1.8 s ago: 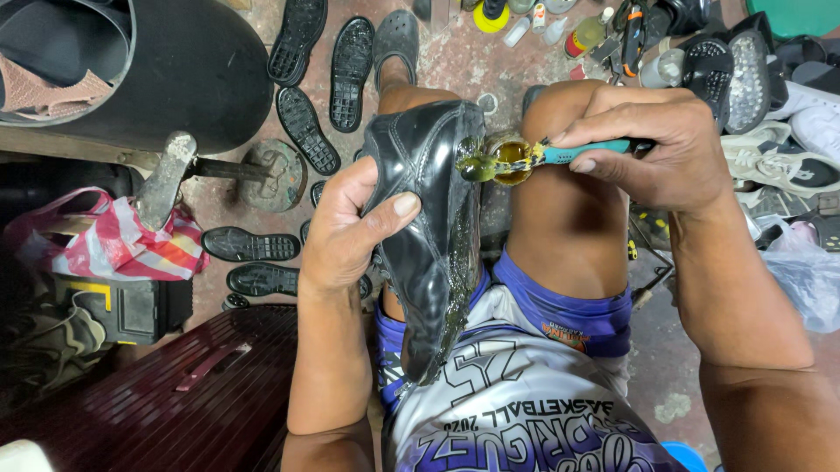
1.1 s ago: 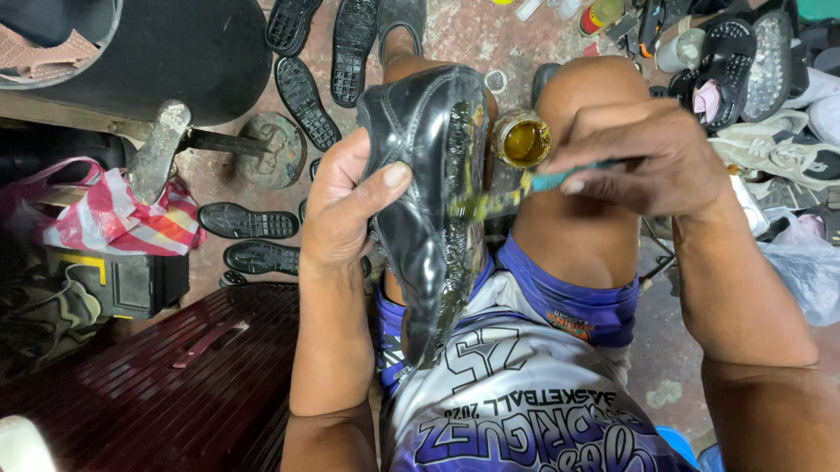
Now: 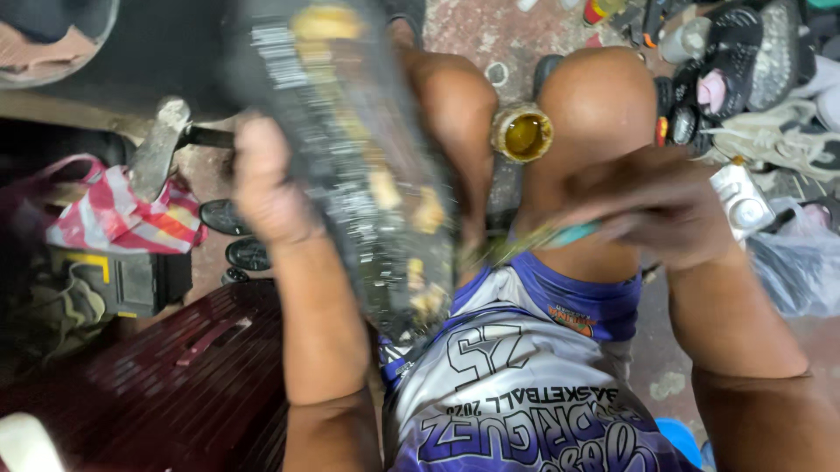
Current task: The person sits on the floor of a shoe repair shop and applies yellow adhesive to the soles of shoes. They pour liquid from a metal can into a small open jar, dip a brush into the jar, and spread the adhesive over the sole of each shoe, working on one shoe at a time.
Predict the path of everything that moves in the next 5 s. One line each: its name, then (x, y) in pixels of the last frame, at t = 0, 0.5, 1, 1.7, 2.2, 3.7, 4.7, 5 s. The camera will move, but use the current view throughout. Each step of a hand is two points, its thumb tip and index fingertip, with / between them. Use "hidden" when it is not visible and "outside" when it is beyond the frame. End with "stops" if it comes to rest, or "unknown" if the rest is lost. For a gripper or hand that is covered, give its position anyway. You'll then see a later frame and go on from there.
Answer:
black leather shoe: (357, 164) (208, 123) (216, 133) (232, 157) (227, 152) (240, 188) (199, 179) (214, 180)
teal-handled glue brush: (551, 237) (545, 145) (616, 155) (556, 157) (578, 163) (306, 148) (337, 208) (313, 196)
left hand: (253, 136)/(303, 84) (121, 148)/(120, 108) (105, 155)/(123, 103) (165, 188)/(174, 137) (173, 185)/(184, 142) (174, 219)/(199, 168) (200, 223)/(195, 175) (232, 223)/(223, 181)
right hand: (610, 237)/(567, 213) (573, 161)/(594, 163) (677, 160)/(636, 160) (607, 184)/(569, 166) (621, 189)/(609, 173) (342, 171)/(317, 136) (367, 227)/(344, 198) (341, 212)/(311, 184)

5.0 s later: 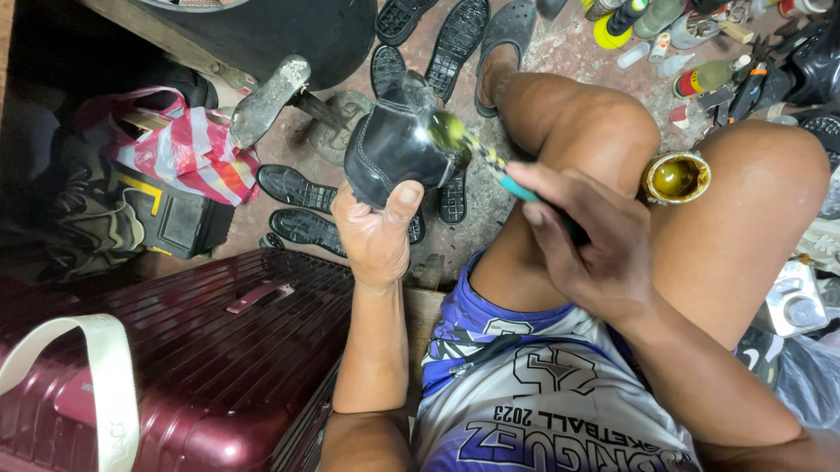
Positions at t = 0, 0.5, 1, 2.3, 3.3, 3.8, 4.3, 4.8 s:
black leather shoe: (400, 142) (388, 126) (416, 142) (422, 138) (424, 132) (367, 127) (410, 102) (492, 85)
teal-handled glue brush: (509, 181) (519, 178) (519, 223) (518, 198) (575, 253) (750, 206) (735, 235) (696, 236)
left hand: (410, 186)/(398, 145) (324, 121)/(355, 89) (359, 164)/(395, 134) (391, 200)/(405, 147) (355, 198)/(387, 147) (372, 183)/(367, 143) (400, 156)/(397, 111) (497, 120)/(500, 90)
right hand: (528, 203)/(519, 168) (540, 209)/(532, 171) (542, 240)/(527, 211) (536, 225)/(522, 191) (614, 270)/(600, 241) (785, 235)/(777, 202) (779, 239)/(757, 234) (731, 269)/(729, 233)

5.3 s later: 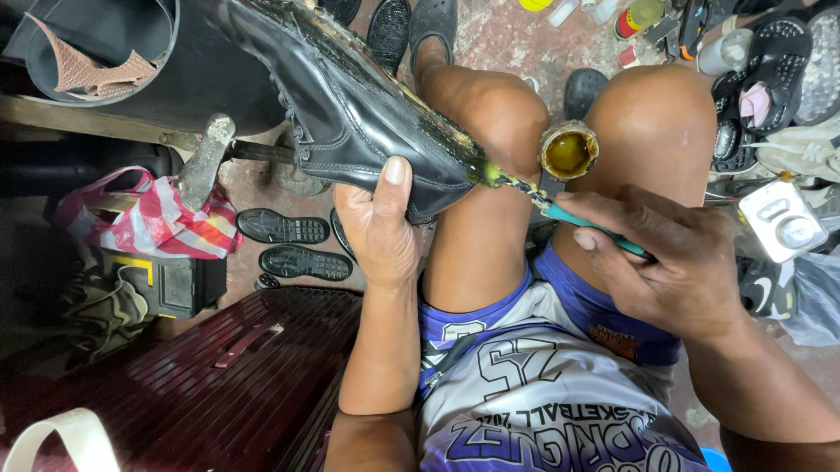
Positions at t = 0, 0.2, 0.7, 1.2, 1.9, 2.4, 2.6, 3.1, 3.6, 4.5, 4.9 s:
black leather shoe: (357, 108) (357, 110) (357, 120) (350, 118) (364, 128) (376, 139) (364, 141) (355, 141) (374, 153) (385, 156) (405, 177)
teal-handled glue brush: (558, 212) (549, 207) (513, 190) (549, 222) (525, 215) (493, 188) (520, 210) (513, 232) (482, 202) (521, 200) (500, 93)
left hand: (396, 167)/(386, 133) (399, 169)/(391, 140) (408, 186)/(413, 165) (382, 176)/(383, 148) (416, 206)/(416, 183) (432, 224)/(431, 202) (409, 215)/(414, 191) (403, 213)/(404, 193) (412, 243)/(399, 182) (383, 291)/(375, 187) (408, 321)/(406, 202)
right hand: (580, 230)/(567, 198) (570, 229)/(562, 193) (537, 207)/(524, 169) (572, 240)/(564, 206) (547, 234)/(536, 202) (523, 207)/(515, 174) (541, 229)/(538, 194) (543, 249)/(522, 216) (510, 221)/(493, 189) (528, 218)/(521, 190) (524, 114)/(512, 78)

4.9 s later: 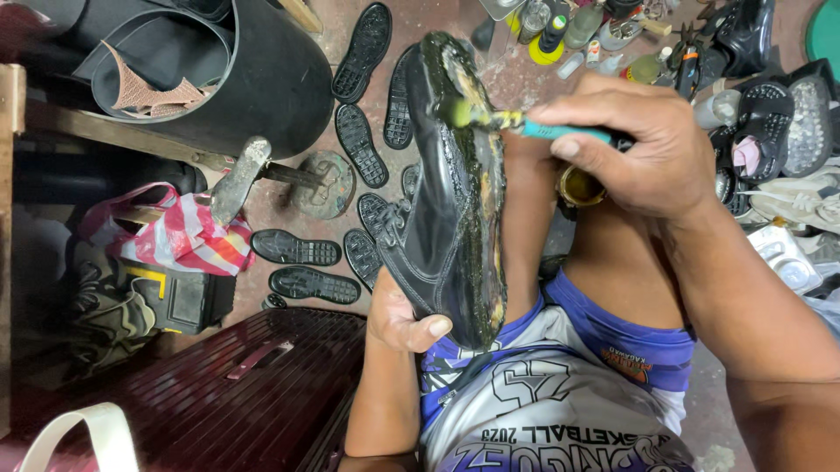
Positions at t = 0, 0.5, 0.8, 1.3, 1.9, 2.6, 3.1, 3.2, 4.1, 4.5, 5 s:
black leather shoe: (446, 197) (420, 187) (397, 191) (423, 215) (454, 212) (466, 168) (455, 161) (449, 153) (432, 190) (436, 194) (400, 152)
teal-handled glue brush: (538, 128) (679, 198) (667, 198) (617, 193) (664, 161) (544, 234) (546, 209) (500, 276) (595, 174) (575, 189) (573, 256)
left hand: (443, 326)/(444, 219) (379, 290)/(406, 220) (368, 284)/(398, 212) (372, 298)/(402, 225) (391, 288)/(428, 219) (402, 259)/(436, 188) (398, 241)/(434, 182) (380, 232)/(425, 174) (399, 253)/(440, 200) (398, 259)/(435, 198) (377, 225)/(383, 193)
right hand: (558, 146)/(548, 117) (694, 204)/(669, 172) (699, 221)/(692, 200) (655, 197)/(658, 192) (700, 183)/(698, 148) (570, 244)/(550, 214) (567, 240)/(549, 212) (544, 283)/(514, 260) (619, 203)/(609, 167) (598, 216)/(580, 183) (644, 297)/(629, 270)

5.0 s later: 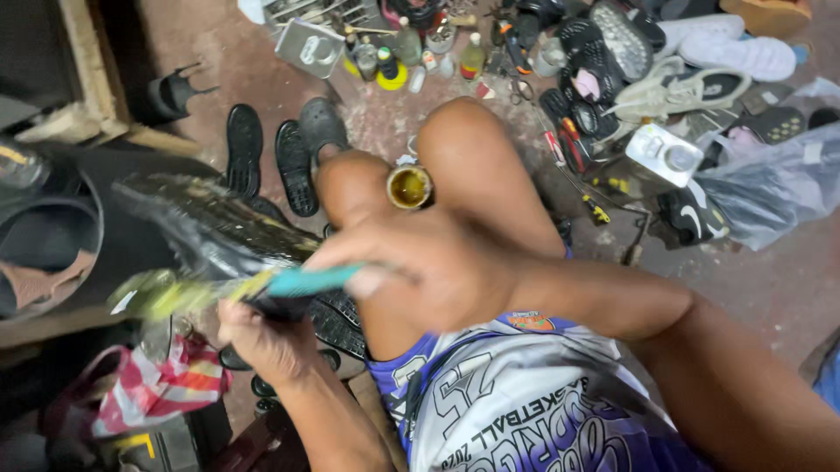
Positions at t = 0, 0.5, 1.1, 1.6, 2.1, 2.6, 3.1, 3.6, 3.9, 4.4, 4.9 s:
black leather shoe: (230, 239) (224, 268) (166, 293) (192, 268) (203, 225) (315, 177) (446, 105) (86, 260) (34, 271) (3, 280) (37, 276)
teal-handled glue brush: (276, 283) (211, 385) (239, 415) (284, 393) (295, 386) (340, 318) (266, 315) (253, 381) (265, 396) (335, 402) (335, 401)
left hand: (230, 310)/(240, 277) (156, 380)/(173, 330) (235, 388)/(237, 304) (296, 359)/(282, 279) (341, 333)/(347, 266) (378, 275)/(391, 215) (282, 261)/(302, 233) (243, 341)/(265, 321) (253, 362)/(275, 340) (321, 374)/(342, 356) (326, 375)/(344, 357)
right hand: (367, 284)/(343, 268) (237, 373)/(221, 362) (292, 355)/(266, 296) (320, 308)/(290, 272) (372, 277)/(337, 233) (443, 203)/(379, 159) (538, 151)/(488, 91) (181, 264)/(163, 200) (66, 278)/(58, 240) (17, 300)/(15, 249) (69, 289)/(58, 237)

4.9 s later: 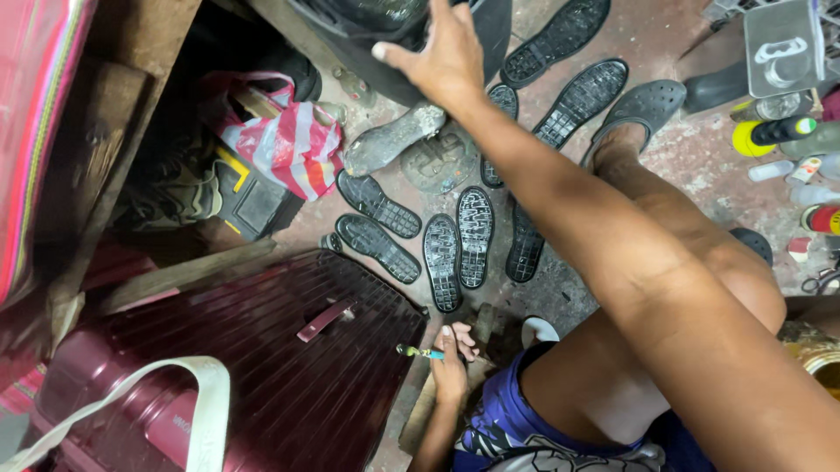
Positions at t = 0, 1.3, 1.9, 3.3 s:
black leather shoe: (378, 16) hidden (363, 32) hidden
teal-handled glue brush: (430, 354) (434, 348) (434, 346) outside
left hand: (444, 328)/(467, 329) (446, 323)/(469, 326) (445, 323)/(469, 325) (652, 380)/(640, 383)

